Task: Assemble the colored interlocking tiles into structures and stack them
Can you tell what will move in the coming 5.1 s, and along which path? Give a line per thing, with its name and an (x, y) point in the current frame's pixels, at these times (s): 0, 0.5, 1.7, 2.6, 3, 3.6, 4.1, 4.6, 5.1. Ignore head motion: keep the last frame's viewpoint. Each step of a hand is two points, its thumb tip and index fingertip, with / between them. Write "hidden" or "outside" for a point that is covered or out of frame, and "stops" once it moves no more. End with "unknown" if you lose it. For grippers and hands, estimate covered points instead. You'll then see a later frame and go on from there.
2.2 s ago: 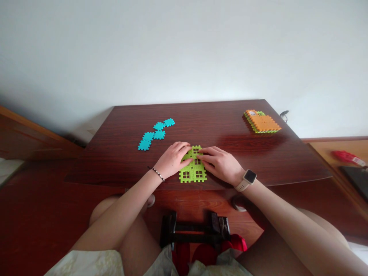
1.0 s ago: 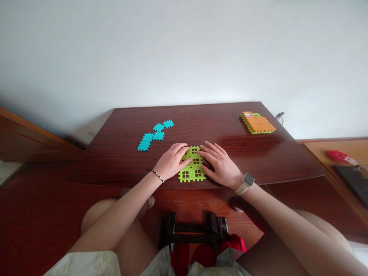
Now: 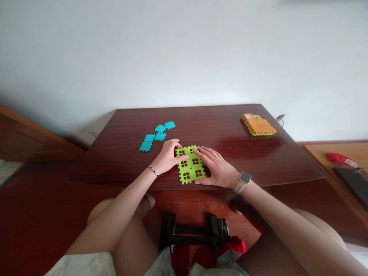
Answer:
lime green window tile panel: (190, 164) (191, 155) (198, 153) (197, 153) (195, 155) (196, 154) (194, 155) stops
left hand: (187, 156)/(181, 149) (184, 146)/(181, 139) (190, 149)/(190, 148) (193, 152)/(190, 152) (193, 152)/(190, 154) (193, 152)/(190, 152) stops
right hand: (195, 184)/(193, 150) (198, 171)/(201, 140) (203, 147)/(200, 149) (201, 149)/(200, 148) (196, 152)/(196, 150) (199, 148)/(199, 148) (197, 150)/(200, 153) (198, 148)/(199, 149) (198, 148)/(198, 149)

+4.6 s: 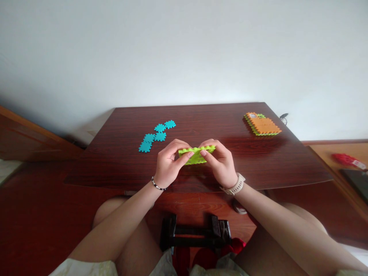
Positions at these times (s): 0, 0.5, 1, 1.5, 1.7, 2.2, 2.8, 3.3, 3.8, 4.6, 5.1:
lime green window tile panel: (196, 156) (195, 158) (193, 152) (194, 153) (194, 152) (194, 144) (194, 141) (194, 143) (191, 140) (194, 145) (194, 143)
left hand: (194, 152)/(192, 152) (195, 152)/(192, 153) (190, 147)/(189, 144) (192, 149)/(190, 146) (193, 149)/(192, 146) (192, 149)/(190, 148) (193, 150)/(191, 149) (192, 151)/(190, 151) (190, 148)/(187, 149) (187, 145)/(186, 148) (188, 148)/(185, 149)
right hand: (201, 151)/(202, 151) (201, 150)/(200, 151) (197, 149)/(196, 148) (197, 150)/(195, 148) (199, 148)/(196, 146) (196, 151)/(196, 147) (200, 146)/(197, 146) (198, 147)/(202, 153) (195, 153)/(196, 153) (197, 149)/(196, 147) (198, 148)/(196, 148)

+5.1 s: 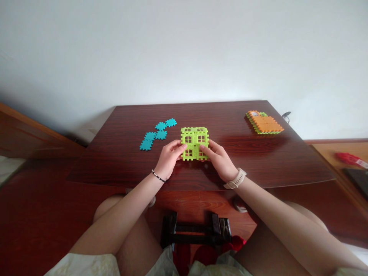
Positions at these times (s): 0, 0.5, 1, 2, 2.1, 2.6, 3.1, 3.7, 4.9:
lime green window tile panel: (194, 141) (194, 141) (194, 143) (194, 144) (193, 143) (193, 143) (188, 146) (190, 147) (195, 156)
left hand: (189, 146)/(186, 147) (190, 147)/(187, 149) (190, 147)/(189, 148) (193, 151)/(193, 149) (194, 151)/(193, 149) (194, 152)/(193, 148) (184, 142)/(184, 139) (188, 146)/(184, 145) (193, 151)/(187, 151)
right hand: (199, 146)/(197, 146) (199, 147)/(199, 149) (198, 149)/(199, 150) (198, 149)/(199, 147) (198, 149)/(199, 145) (195, 151)/(194, 148) (194, 156)/(197, 152) (198, 151)/(198, 149) (196, 154)/(199, 151)

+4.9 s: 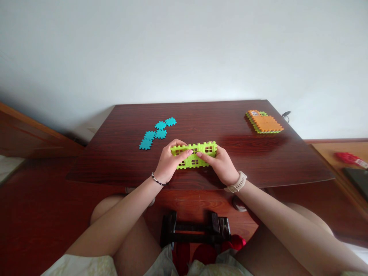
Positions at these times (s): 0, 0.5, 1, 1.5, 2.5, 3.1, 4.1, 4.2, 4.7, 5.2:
lime green window tile panel: (194, 156) (194, 156) (197, 151) (196, 152) (195, 152) (193, 149) (203, 145) (210, 140) (269, 110) (267, 115)
left hand: (192, 151)/(186, 150) (191, 151)/(183, 154) (193, 151)/(188, 146) (193, 151)/(192, 147) (195, 153)/(193, 147) (189, 148)/(185, 140) (182, 142)/(186, 143) (180, 141)/(186, 143) (183, 144)/(186, 143) (185, 146)/(188, 146)
right hand: (196, 154)/(198, 151) (196, 154)/(197, 152) (200, 148)/(200, 145) (196, 152)/(196, 147) (198, 149)/(199, 146) (192, 163)/(201, 129) (199, 158)/(206, 127) (205, 152)/(215, 123) (255, 119)/(280, 103) (256, 116)/(279, 111)

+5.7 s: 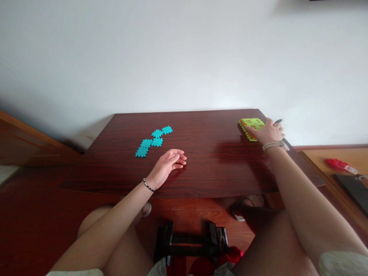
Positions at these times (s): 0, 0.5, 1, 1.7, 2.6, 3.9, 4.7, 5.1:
left hand: (180, 155)/(183, 154) (181, 155)/(183, 155) (182, 156)/(185, 155) (183, 157)/(185, 155) (182, 157)/(185, 156) (187, 163)/(188, 161) (191, 168)/(192, 169) (190, 169)/(192, 171)
right hand: (245, 127)/(266, 122) (245, 126)/(265, 122) (243, 131)/(264, 121) (243, 132)/(263, 121) (228, 139)/(241, 125) (197, 164)/(198, 148) (193, 166)/(194, 152) (194, 166)/(194, 152)

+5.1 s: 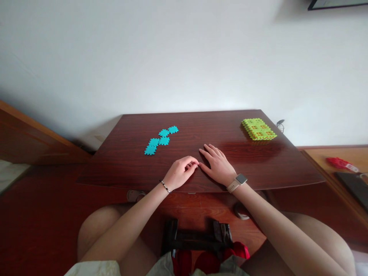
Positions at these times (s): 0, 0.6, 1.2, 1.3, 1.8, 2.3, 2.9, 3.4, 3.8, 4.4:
teal interlocking tile: (151, 150) (151, 150) (151, 150) (151, 149) (153, 149) (179, 151) (193, 157) (196, 157) (197, 154) (197, 153)
left hand: (197, 165)/(199, 167) (171, 153)/(168, 146) (154, 151)/(150, 144) (154, 152)/(151, 144) (156, 151)/(156, 145) (181, 155)/(181, 142) (196, 162)/(196, 149) (198, 161)/(195, 150) (193, 158)/(192, 149) (192, 157)/(190, 148)
right hand: (200, 163)/(199, 150) (201, 161)/(200, 150) (200, 163)/(198, 151) (200, 163)/(198, 151) (200, 163)/(198, 152) (199, 165)/(197, 149) (194, 172)/(193, 149) (197, 166)/(196, 151) (202, 161)/(198, 148) (203, 160)/(201, 146)

